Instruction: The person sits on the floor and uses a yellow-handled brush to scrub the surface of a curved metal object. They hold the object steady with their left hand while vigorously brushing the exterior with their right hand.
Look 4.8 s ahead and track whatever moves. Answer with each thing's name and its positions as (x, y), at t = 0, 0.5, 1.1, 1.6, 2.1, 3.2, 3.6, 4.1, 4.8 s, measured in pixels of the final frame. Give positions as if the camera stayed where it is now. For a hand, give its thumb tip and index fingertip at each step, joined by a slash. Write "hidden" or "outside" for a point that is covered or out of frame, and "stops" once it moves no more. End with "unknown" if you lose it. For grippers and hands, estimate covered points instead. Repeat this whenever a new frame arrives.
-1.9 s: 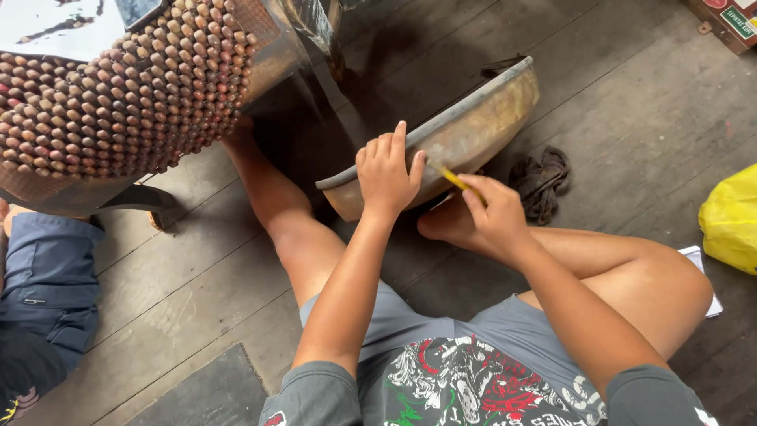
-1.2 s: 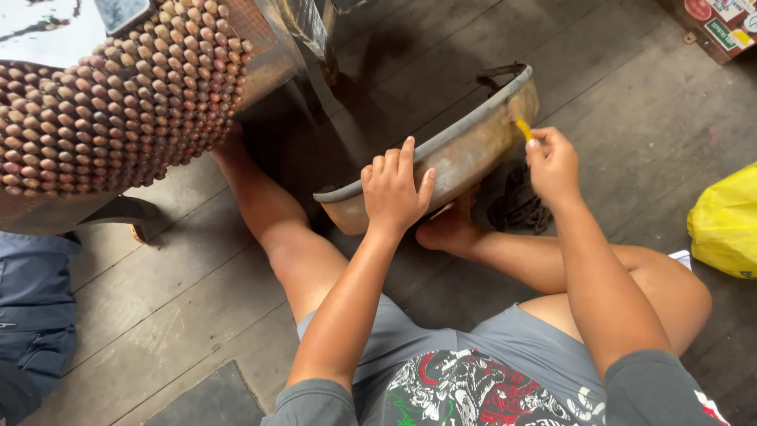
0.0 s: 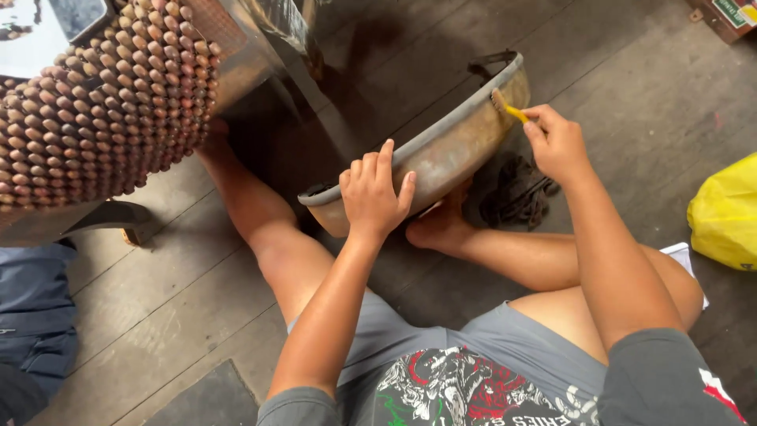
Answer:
yellow-handled brush: (516, 112) (502, 124) (486, 118) (478, 118) (473, 123) (514, 114) (500, 112) (468, 150) (482, 153)
right hand: (528, 128)/(523, 118) (516, 137)/(512, 130) (493, 124)/(487, 121) (487, 121)/(481, 119) (482, 124)/(478, 119) (516, 108)/(521, 98) (504, 107)/(508, 98) (472, 148)/(476, 134) (481, 143)/(485, 131)

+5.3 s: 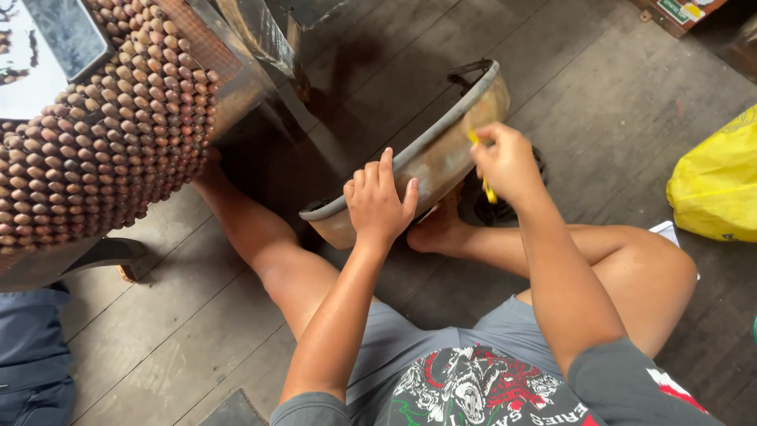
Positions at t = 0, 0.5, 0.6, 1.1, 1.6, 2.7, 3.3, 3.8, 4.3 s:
yellow-handled brush: (479, 151) (500, 123) (508, 116) (502, 143) (440, 184) (486, 191) (509, 157) (518, 179) (442, 183)
curved rusty metal pan: (420, 161) (423, 161) (422, 163) (429, 155) (428, 156) (402, 151) (407, 144) (437, 145) (435, 149)
left hand: (416, 182)/(390, 152) (416, 179)/(390, 150) (415, 179)/(390, 150) (412, 179)/(389, 150) (403, 179)/(388, 145) (381, 133)/(362, 137) (383, 161)/(350, 118) (388, 155)/(368, 149) (387, 146)/(371, 170)
right hand: (481, 147)/(480, 136) (494, 121)/(498, 110) (504, 114)/(506, 103) (495, 152)/(495, 134) (456, 200)/(444, 184) (490, 207)/(483, 187) (516, 171)/(509, 152) (521, 186)/(515, 175) (460, 194)/(445, 175)

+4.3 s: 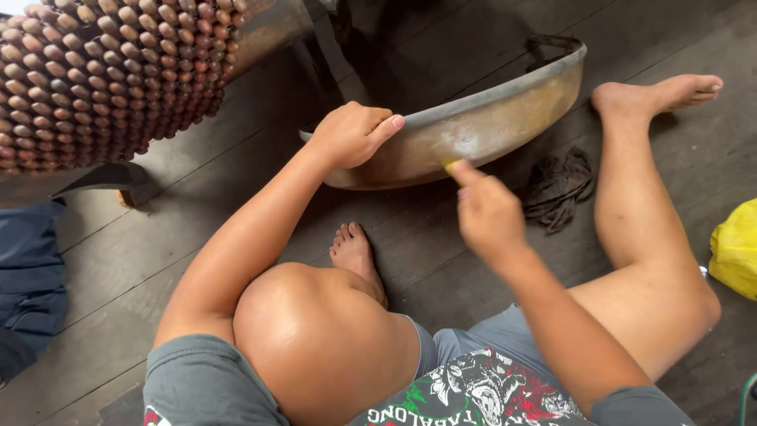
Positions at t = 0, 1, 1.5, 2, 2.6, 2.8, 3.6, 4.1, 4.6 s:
yellow-handled brush: (454, 169) (444, 153) (444, 162) (448, 158) (498, 133) (484, 140) (479, 142) (497, 160) (499, 153)
left hand: (400, 114)/(377, 138) (396, 107)/(374, 141) (402, 120)/(393, 147) stops
right hand: (472, 185)/(460, 161) (470, 174)/(460, 150) (465, 180)/(457, 156) (473, 171)/(466, 149) (490, 163)/(485, 139) (489, 165)/(481, 142) (478, 166)/(469, 146) (490, 181)/(488, 160) (487, 173)/(484, 153)

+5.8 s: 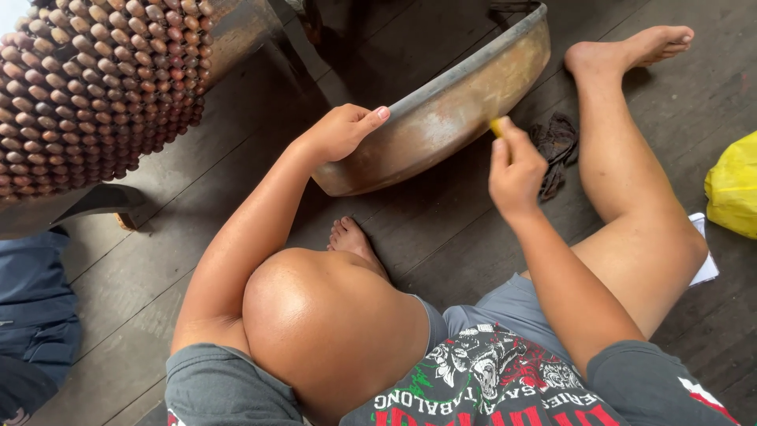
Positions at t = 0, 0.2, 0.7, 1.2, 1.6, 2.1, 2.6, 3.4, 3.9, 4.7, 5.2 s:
yellow-handled brush: (497, 128) (464, 149) (461, 136) (460, 120) (499, 108) (481, 134) (488, 140) (484, 136) (492, 137) (484, 139) (502, 131)
right hand: (495, 145)/(492, 128) (478, 150)/(474, 137) (483, 147)/(475, 130) (482, 134)/(473, 121) (501, 132)/(495, 117) (493, 139)/(490, 125) (496, 152)/(491, 138) (490, 149)/(487, 131) (495, 147)/(492, 131) (491, 146)/(489, 138) (496, 142)/(497, 133)

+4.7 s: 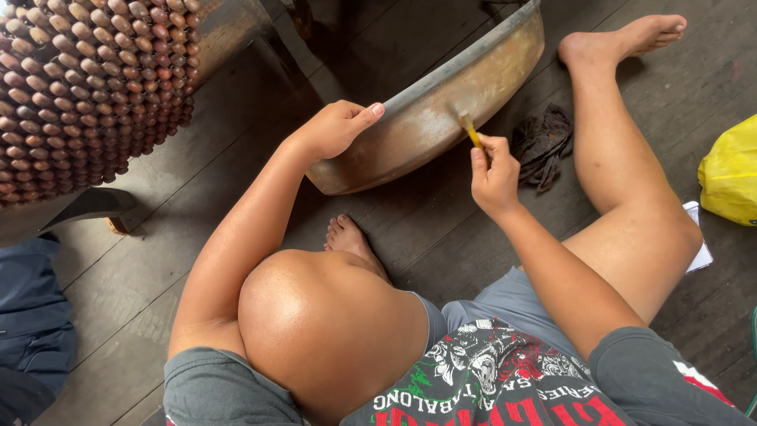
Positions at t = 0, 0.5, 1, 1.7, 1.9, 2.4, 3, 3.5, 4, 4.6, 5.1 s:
yellow-handled brush: (474, 137) (491, 128) (461, 144) (416, 170) (459, 146) (443, 154) (456, 143) (405, 173) (454, 129) (427, 146) (409, 165)
left hand: (376, 107)/(374, 134) (376, 108)/(373, 134) (377, 106)/(373, 133) (376, 108)/(373, 134) (375, 109)/(372, 134) (376, 108)/(374, 134) (377, 110)/(360, 140) (372, 107)/(355, 141) (374, 111)/(373, 127) (371, 107)/(371, 124) (379, 111)/(378, 127)
right hand: (481, 143)/(479, 136) (486, 139)/(486, 130) (471, 150)/(472, 142) (424, 177)/(424, 171) (461, 156)/(461, 149) (444, 170)/(445, 165) (449, 159)/(448, 148) (424, 181)/(424, 169) (455, 148)/(460, 142) (439, 159)/(441, 153) (427, 171)/(426, 164)

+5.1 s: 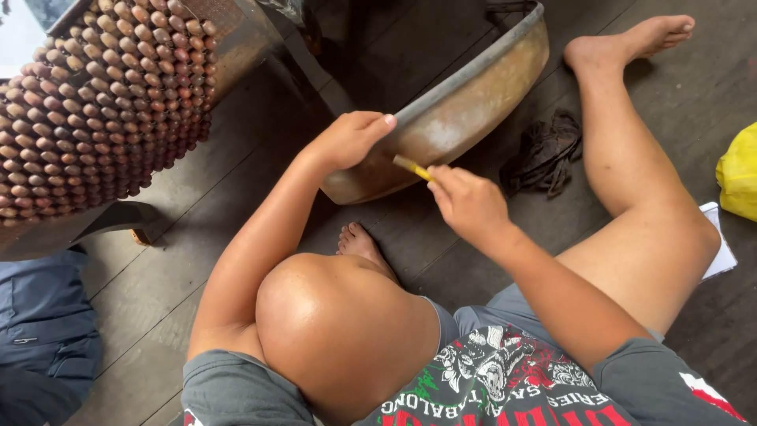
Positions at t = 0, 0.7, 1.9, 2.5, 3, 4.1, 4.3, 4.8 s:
yellow-handled brush: (421, 173) (507, 107) (490, 104) (471, 118) (459, 131) (460, 98) (432, 121) (502, 84)
curved rusty metal pan: (439, 118) (410, 123) (408, 129) (404, 127) (405, 127) (393, 138) stops
left hand: (390, 120)/(390, 135) (339, 138)/(331, 158) (341, 144)/(334, 168) (342, 144)/(339, 165) (342, 144)/(340, 165) (350, 139)/(351, 153) stops
right hand: (439, 179)/(439, 172) (509, 118)/(506, 115) (493, 113)/(494, 109) (480, 120)/(480, 119) (471, 122)/(472, 120) (459, 105)/(460, 101) (431, 122)/(432, 118) (499, 94)/(501, 88)

